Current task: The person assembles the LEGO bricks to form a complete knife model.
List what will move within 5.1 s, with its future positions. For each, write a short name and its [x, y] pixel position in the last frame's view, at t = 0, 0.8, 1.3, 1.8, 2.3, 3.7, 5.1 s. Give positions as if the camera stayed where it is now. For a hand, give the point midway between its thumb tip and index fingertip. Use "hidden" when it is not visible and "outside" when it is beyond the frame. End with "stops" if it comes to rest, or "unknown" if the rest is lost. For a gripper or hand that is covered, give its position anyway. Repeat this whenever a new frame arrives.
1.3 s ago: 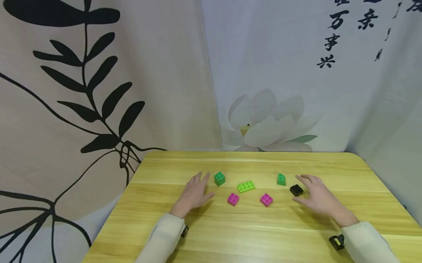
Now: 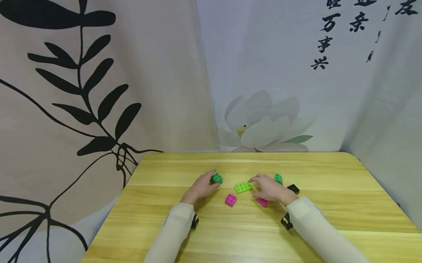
green square LEGO brick: [217, 179] [217, 179] [217, 179] [218, 182] [216, 192] [236, 218] [249, 224]
long lime LEGO brick: [243, 187] [243, 187] [241, 187] [242, 188] [252, 185] [259, 202] [251, 215]
left hand: [214, 176] [215, 176] [216, 178] [216, 183] [215, 193] [233, 221] [243, 221]
right hand: [246, 188] [240, 187] [235, 189] [236, 190] [246, 186] [252, 202] [245, 216]

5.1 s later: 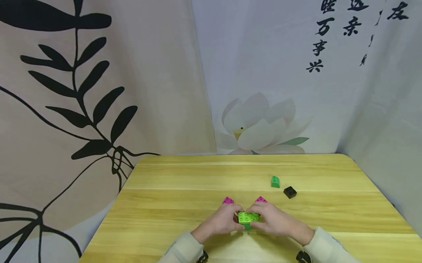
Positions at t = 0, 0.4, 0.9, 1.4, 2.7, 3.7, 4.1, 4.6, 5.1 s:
left hand: [241, 224] [240, 223] [242, 222] [240, 222] [233, 218] [226, 203] [225, 205] [224, 208] [227, 206]

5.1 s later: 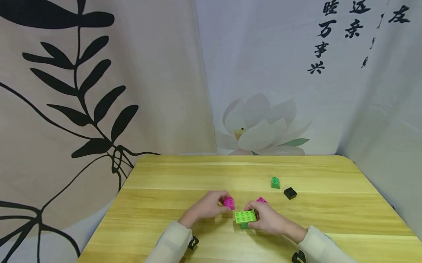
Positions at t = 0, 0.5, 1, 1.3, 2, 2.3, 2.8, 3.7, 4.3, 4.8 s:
magenta square LEGO brick: [229, 202] [235, 206] [242, 209] [244, 211] stops
left hand: [228, 206] [234, 209] [241, 212] [243, 214] stops
right hand: [242, 220] [242, 219] [242, 218] [243, 219] [242, 219] [242, 219] [242, 220] [243, 220] [254, 208] [256, 202]

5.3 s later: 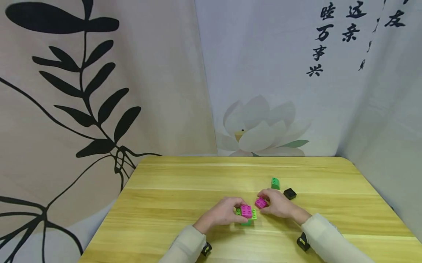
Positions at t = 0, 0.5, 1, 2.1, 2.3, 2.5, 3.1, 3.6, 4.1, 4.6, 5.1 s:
long lime LEGO brick: [248, 216] [248, 215] [249, 213] [243, 208] [243, 208] [243, 208] [242, 208] [242, 208] [243, 207] [243, 208] [250, 211]
magenta square LEGO brick: [261, 203] [262, 202] [262, 197] [251, 203] stops
right hand: [254, 203] [256, 202] [257, 197] [247, 204] [247, 205] [246, 204] [246, 206] [245, 206] [246, 206] [246, 206] [261, 198]

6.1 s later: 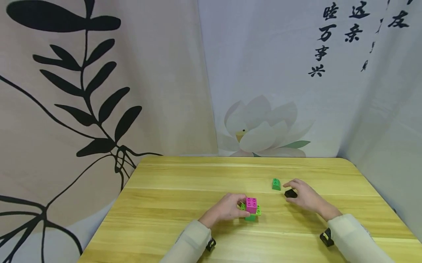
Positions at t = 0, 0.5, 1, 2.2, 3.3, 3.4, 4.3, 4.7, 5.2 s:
black square LEGO brick: [291, 194] [291, 194] [291, 196] [264, 195] [253, 199] stops
right hand: [281, 192] [283, 195] [282, 196] [258, 195] [247, 199] stops

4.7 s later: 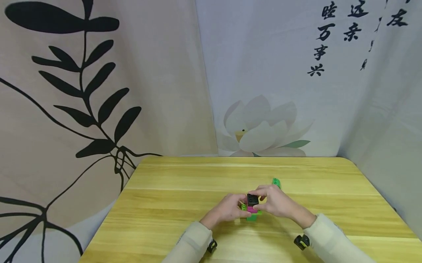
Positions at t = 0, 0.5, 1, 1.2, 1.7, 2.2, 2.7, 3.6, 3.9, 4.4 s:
right hand: [246, 201] [247, 201] [246, 201] [246, 201] [247, 201] [261, 192] [271, 183] stops

